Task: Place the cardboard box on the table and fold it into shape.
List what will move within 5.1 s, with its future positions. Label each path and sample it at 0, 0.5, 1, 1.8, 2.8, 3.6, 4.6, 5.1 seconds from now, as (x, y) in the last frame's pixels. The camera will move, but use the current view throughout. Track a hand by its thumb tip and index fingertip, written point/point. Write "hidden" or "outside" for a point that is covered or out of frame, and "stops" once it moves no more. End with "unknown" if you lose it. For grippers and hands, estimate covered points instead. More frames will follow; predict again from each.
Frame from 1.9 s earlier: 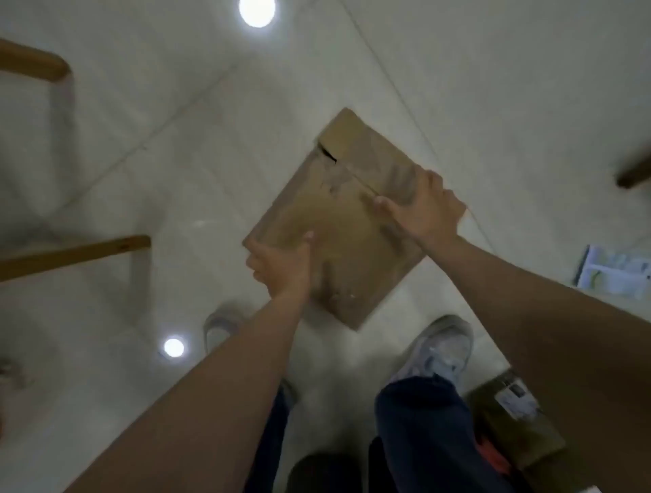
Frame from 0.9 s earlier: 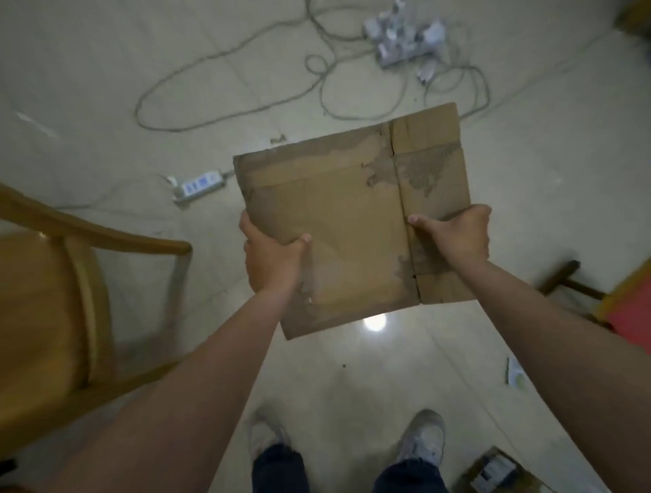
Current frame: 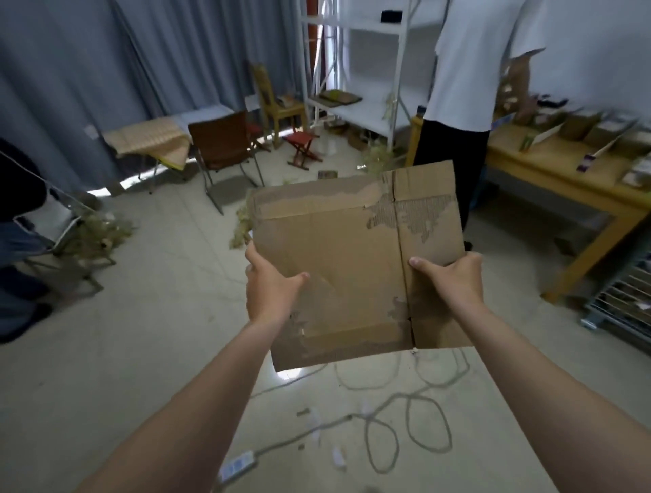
small brown cardboard box: (358, 266) (342, 149) (308, 99) (320, 67) (311, 45) (290, 40) (297, 44) (310, 47)
left hand: (308, 267)/(252, 236) (302, 147)/(261, 124) (280, 92)/(257, 75) (296, 61)/(284, 47) (290, 44)/(281, 34) (273, 37)/(265, 27) (283, 41)/(281, 33) (300, 45)/(300, 37)
right hand: (409, 256)/(455, 254) (378, 145)/(412, 144) (334, 94)/(363, 96) (338, 63)/(356, 67) (325, 39)/(338, 41) (302, 37)/(313, 41) (309, 46)/(316, 47) (319, 48)/(326, 50)

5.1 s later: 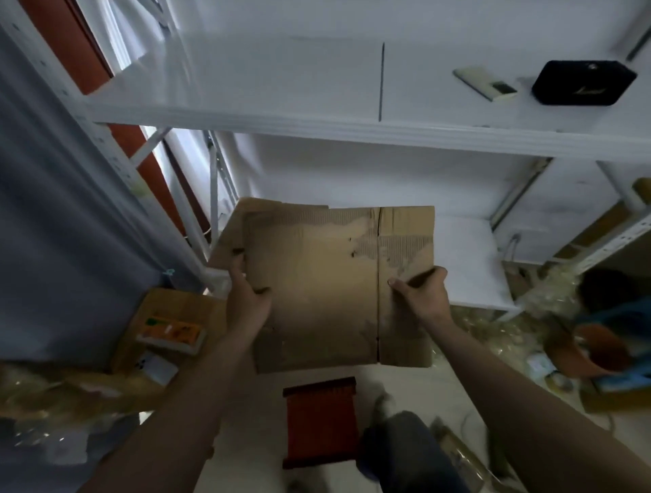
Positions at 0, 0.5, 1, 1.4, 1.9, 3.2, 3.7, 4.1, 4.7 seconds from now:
small brown cardboard box: (341, 288) (379, 238) (372, 220) (355, 232) (347, 250) (369, 265) (371, 263) (371, 260) (378, 251)
left hand: (268, 288)/(242, 250) (332, 229)/(301, 205) (328, 215)/(305, 198) (324, 220)/(306, 199) (322, 239)/(308, 224) (353, 253)/(353, 249) (370, 287)/(376, 271) (366, 277)/(375, 262) (369, 245)/(372, 239)
right hand: (391, 279)/(424, 272) (411, 233)/(439, 230) (402, 219)/(427, 217) (383, 231)/(409, 232) (371, 247)/(389, 245) (391, 257)/(399, 251) (388, 268)/(390, 268) (393, 261)/(394, 263) (394, 254)/(417, 240)

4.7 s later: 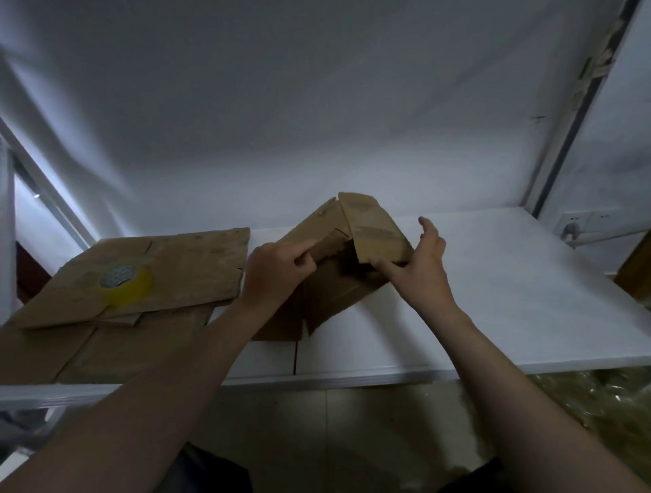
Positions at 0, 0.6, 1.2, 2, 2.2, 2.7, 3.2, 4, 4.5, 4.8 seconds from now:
small brown cardboard box: (331, 262) (277, 246) (288, 214) (385, 225) (379, 222) (374, 220) (382, 219) (372, 216) (366, 219) (379, 215)
left hand: (305, 252)/(312, 237) (228, 229)/(224, 229) (239, 221)/(232, 222) (341, 222)/(363, 198) (334, 212)/(354, 180) (327, 208)/(344, 170) (344, 219)/(358, 175) (344, 214)/(344, 166) (361, 242)/(375, 217) (380, 230)/(389, 204)
right hand: (371, 261)/(420, 219) (318, 234)/(320, 207) (347, 215)/(337, 186) (440, 246)/(418, 209) (408, 271)/(427, 214) (413, 295)/(413, 236) (424, 267)/(422, 214) (393, 236)/(396, 207) (373, 265)/(395, 223) (366, 248)/(415, 211)

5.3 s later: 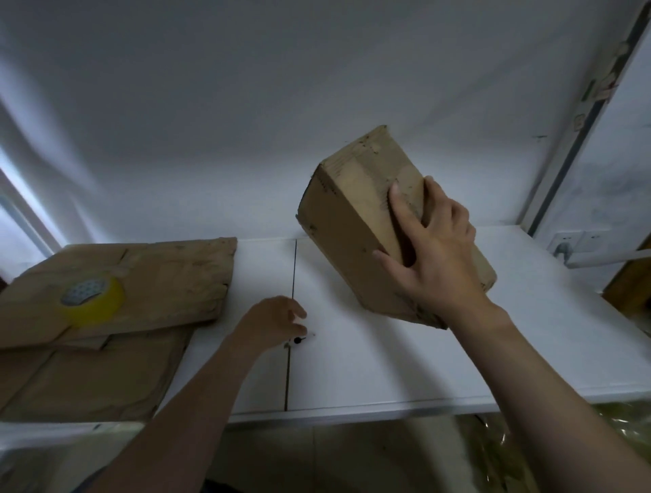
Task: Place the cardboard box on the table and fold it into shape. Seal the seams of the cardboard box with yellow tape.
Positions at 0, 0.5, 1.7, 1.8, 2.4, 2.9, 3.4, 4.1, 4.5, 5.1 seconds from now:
small brown cardboard box: (387, 232) (325, 271) (332, 284) (332, 284) (322, 282) (332, 281) (349, 272) (393, 273) (368, 272) (415, 289)
yellow tape roll: (92, 300) (92, 300) (92, 300) (92, 300) (97, 294) (250, 172) (336, 187) (407, 182) (398, 196) (439, 208)
left hand: (307, 331)/(305, 317) (259, 327)/(254, 318) unknown
right hand: (376, 250)/(396, 186) (316, 261)/(296, 201) (299, 247)/(303, 215) (295, 250)/(302, 216) (298, 262)/(294, 218) (320, 251)/(316, 208) (331, 212)/(338, 202) (423, 187)/(426, 205) (414, 192)/(412, 224) (456, 194)/(454, 222)

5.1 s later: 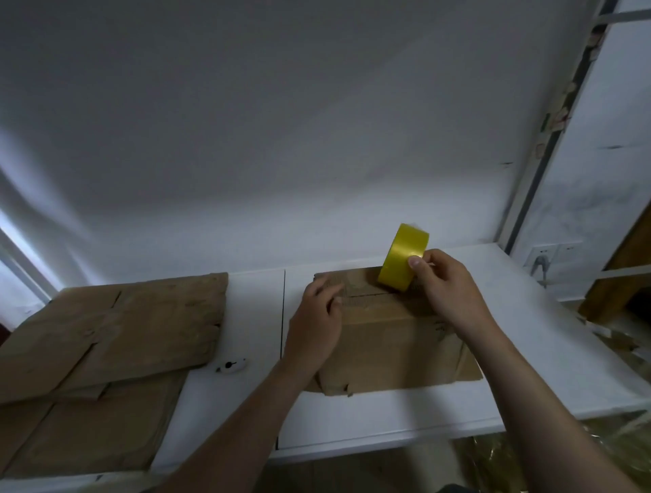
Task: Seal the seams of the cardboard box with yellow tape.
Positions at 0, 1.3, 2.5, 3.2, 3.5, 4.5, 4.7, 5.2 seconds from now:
small brown cardboard box: (387, 333) (374, 338) stops
yellow tape roll: (404, 257) (345, 268) (368, 273) (381, 269) (384, 271) (341, 284) (333, 286) (328, 287)
left hand: (336, 296)/(342, 283) (307, 249)/(310, 253) (309, 274)/(315, 287) (301, 282)/(303, 284) (302, 285)/(296, 286) (264, 318)/(271, 327) (267, 323)/(275, 330) (274, 322)/(283, 327)
right hand: (414, 250)/(417, 271) (351, 300)/(357, 280) (391, 275)/(366, 240) (407, 267)/(365, 245) (412, 278)/(382, 236) (373, 290)/(334, 266) (367, 292)/(329, 267) (375, 284)/(332, 267)

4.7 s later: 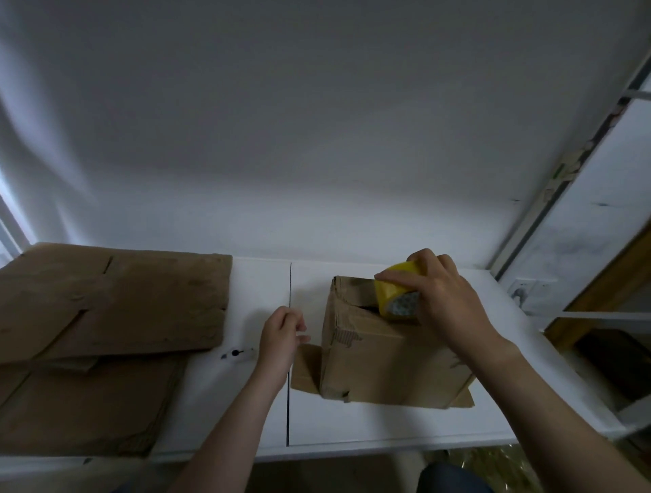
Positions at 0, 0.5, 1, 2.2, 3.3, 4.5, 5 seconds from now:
small brown cardboard box: (392, 346) (392, 346) (392, 346) (416, 346) (409, 346) (412, 351) (417, 350)
yellow tape roll: (403, 292) (402, 291) (402, 290) (418, 285) (466, 297) (459, 300) (514, 307)
left hand: (294, 315)/(303, 324) (300, 316)/(309, 322) (321, 319)/(327, 332) (391, 331)/(362, 277) (370, 319)/(362, 277) (421, 338)/(401, 292) (442, 339)/(407, 294)
right hand: (412, 301)/(380, 271) (421, 294)/(382, 271) (422, 295)/(382, 270) (435, 285)/(405, 263) (475, 296)/(456, 268) (478, 306)/(460, 277) (523, 312)/(505, 283)

